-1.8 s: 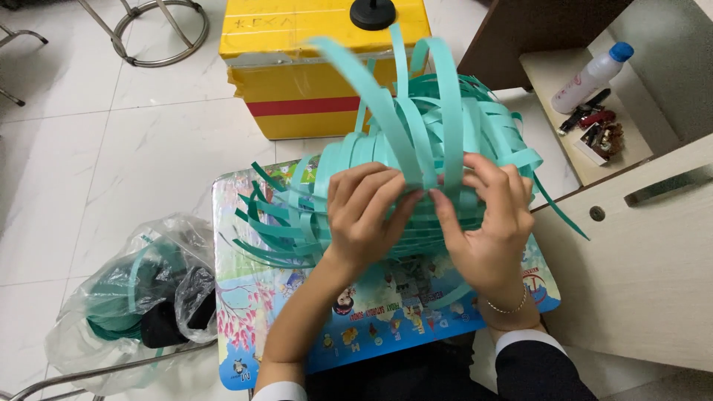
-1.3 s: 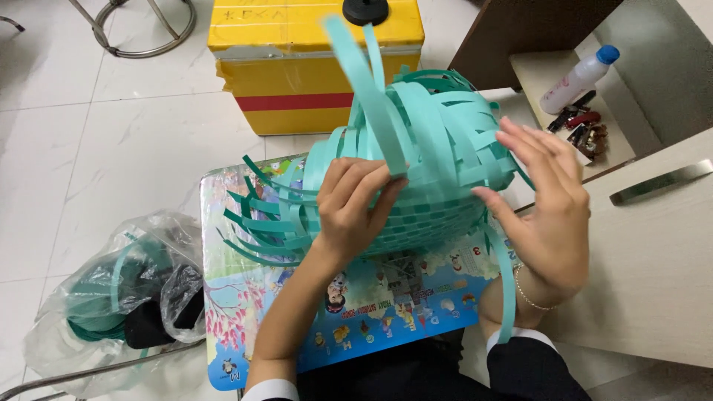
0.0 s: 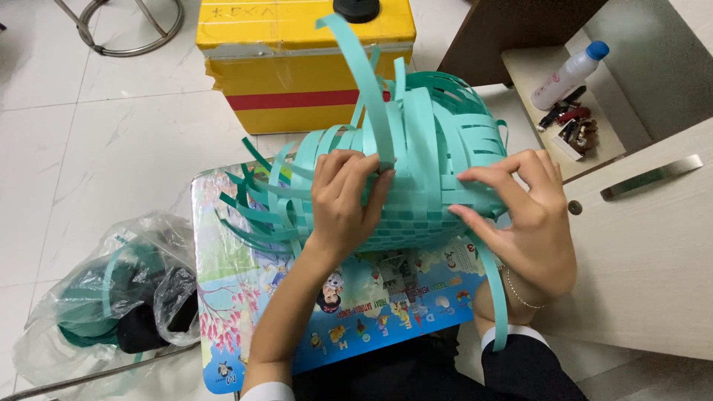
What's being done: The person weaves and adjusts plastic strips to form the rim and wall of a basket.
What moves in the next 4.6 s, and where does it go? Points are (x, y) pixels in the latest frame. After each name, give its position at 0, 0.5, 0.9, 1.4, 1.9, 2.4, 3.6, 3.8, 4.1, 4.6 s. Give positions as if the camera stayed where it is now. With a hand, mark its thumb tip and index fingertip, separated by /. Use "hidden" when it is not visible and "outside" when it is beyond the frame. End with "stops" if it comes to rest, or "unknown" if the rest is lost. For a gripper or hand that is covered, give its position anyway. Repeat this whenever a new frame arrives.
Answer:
teal woven plastic-strip basket: (396, 180) (393, 181) (388, 180) (379, 181) (380, 181) (385, 182) (407, 170) (412, 170) (415, 171) (417, 169)
left hand: (388, 170)/(379, 165) (406, 178)/(384, 169) (380, 147)/(359, 151) (375, 143)/(357, 149) (374, 142)/(353, 148) (399, 184)/(382, 179) (377, 224)/(374, 232) (393, 190)/(402, 178) (412, 179)/(403, 146) (421, 186)/(412, 185)
right hand: (447, 203)/(462, 174) (429, 222)/(452, 177) (407, 200)/(426, 166) (417, 212)/(425, 171) (411, 202)/(421, 176) (418, 206)/(428, 181) (422, 184)/(440, 168) (439, 173)/(459, 156) (448, 168)/(462, 153) (439, 164)/(460, 160)

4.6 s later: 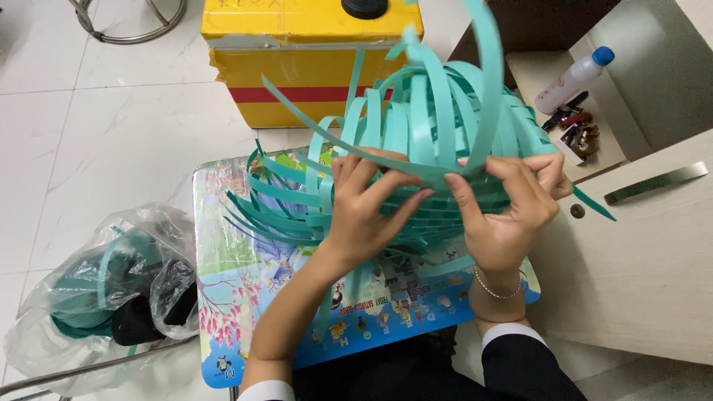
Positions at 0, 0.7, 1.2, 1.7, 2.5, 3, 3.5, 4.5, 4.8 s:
teal woven plastic-strip basket: (423, 169) (435, 167) (435, 157) (437, 158) (437, 160) (439, 157) (434, 156) (417, 157) (415, 160)
left hand: (426, 186)/(418, 185) (435, 181)/(434, 177) (424, 177)/(432, 171) (408, 183)/(436, 183) (414, 172)/(416, 158) (424, 189)/(435, 193) (413, 171)/(427, 161) (386, 172)/(407, 139) (344, 219)/(345, 241)
right hand: (445, 165)/(466, 162) (454, 157)/(472, 156) (436, 181)/(428, 167) (425, 186)/(425, 161) (440, 168)/(458, 142) (454, 165)/(459, 155) (448, 163)/(460, 138) (386, 187)/(396, 179) (396, 188)/(403, 186)

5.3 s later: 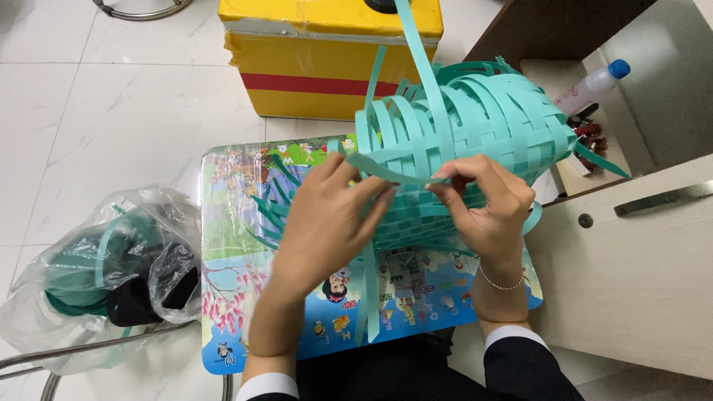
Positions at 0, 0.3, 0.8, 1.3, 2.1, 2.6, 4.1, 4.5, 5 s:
teal woven plastic-strip basket: (440, 158) (437, 158) (442, 160) (445, 161) (446, 154) (446, 156) (464, 154) stops
left hand: (394, 187)/(395, 182) (392, 170)/(393, 163) (410, 165)/(387, 169) (411, 181)/(417, 178) (423, 177)/(436, 185) (419, 180)/(435, 184) (420, 166)/(410, 153) (423, 184)/(431, 195) (411, 166)/(434, 166)
right hand: (429, 177)/(439, 178) (429, 180)/(441, 181) (428, 165)/(444, 164) (442, 154)/(453, 151) (452, 172)/(445, 169) (437, 189)/(438, 179) (457, 168)/(456, 165) (482, 154)/(474, 161) (458, 156)/(462, 160)

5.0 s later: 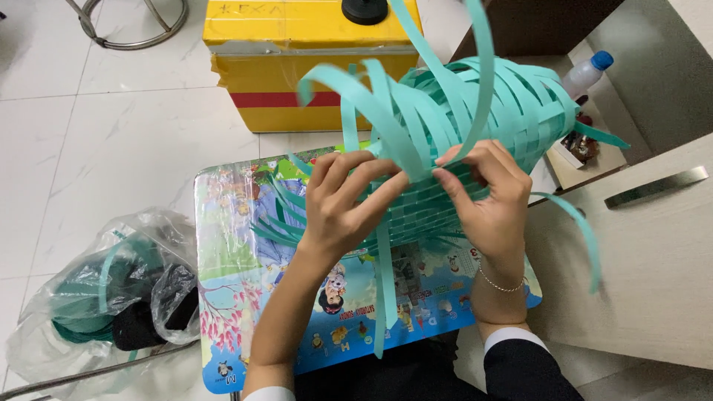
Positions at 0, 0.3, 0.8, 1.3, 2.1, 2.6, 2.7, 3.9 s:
teal woven plastic-strip basket: (443, 154) (436, 152) (429, 154) (425, 156) (416, 185) (415, 192) (409, 192) (406, 182)
left hand: (391, 173)/(412, 173) (383, 172)/(403, 177) (378, 163)/(379, 162) (376, 175)/(377, 175) (330, 258)/(340, 258) (316, 230)/(322, 229) (320, 219)/(322, 216) (316, 213)/(304, 188)
right hand: (435, 161)/(439, 164) (436, 163)/(431, 160) (431, 167)/(429, 154) (479, 142)/(460, 136) (531, 171)/(514, 153) (513, 189)/(516, 174) (516, 194)/(518, 179) (467, 183)/(482, 158)

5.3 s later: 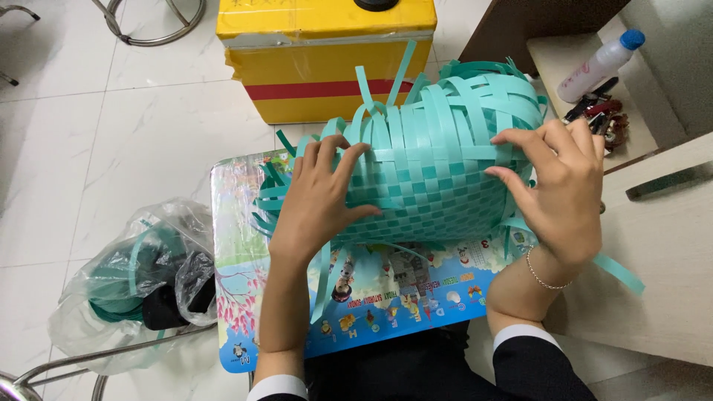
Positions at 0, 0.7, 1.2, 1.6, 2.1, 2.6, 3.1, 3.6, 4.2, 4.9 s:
left hand: (379, 211)/(363, 149) (376, 218)/(370, 156) (374, 214)/(370, 161) (374, 210)/(368, 166) (373, 204)/(376, 159) (364, 194)/(366, 153) (391, 167)/(385, 152) (391, 169)/(377, 161) (395, 177)/(391, 163) (395, 177)/(402, 169)
right hand: (485, 165)/(500, 140) (483, 166)/(498, 140) (486, 165)/(499, 141) (485, 163)/(500, 141) (481, 168)/(486, 138) (487, 157)/(500, 137) (491, 180)/(501, 155) (485, 185)/(494, 165) (491, 179)/(502, 155) (407, 197)/(409, 177)

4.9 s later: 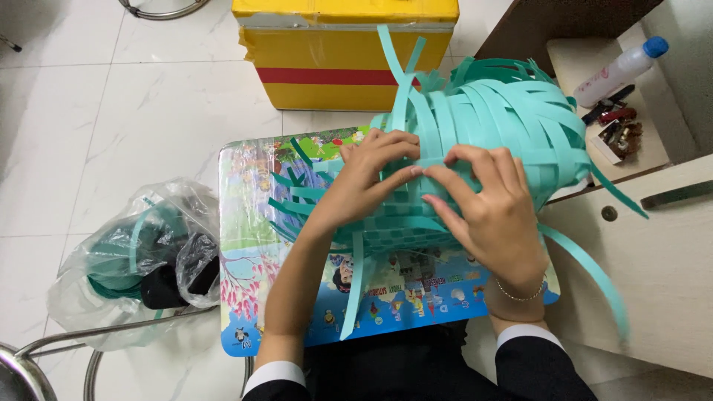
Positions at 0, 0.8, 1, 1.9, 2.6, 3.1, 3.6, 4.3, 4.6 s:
left hand: (419, 169)/(424, 162) (426, 167)/(417, 164) (426, 166)/(423, 156) (417, 157)/(417, 126) (416, 162)/(421, 121) (422, 161)/(423, 107) (418, 155)/(425, 123) (407, 145)/(420, 125) (419, 143)/(426, 124)
right hand: (427, 191)/(432, 170) (442, 180)/(437, 162) (442, 180)/(438, 160) (444, 183)/(424, 158) (445, 185)/(433, 178) (441, 185)/(435, 180) (428, 193)/(431, 193) (437, 226)/(438, 221) (462, 255)/(455, 228)

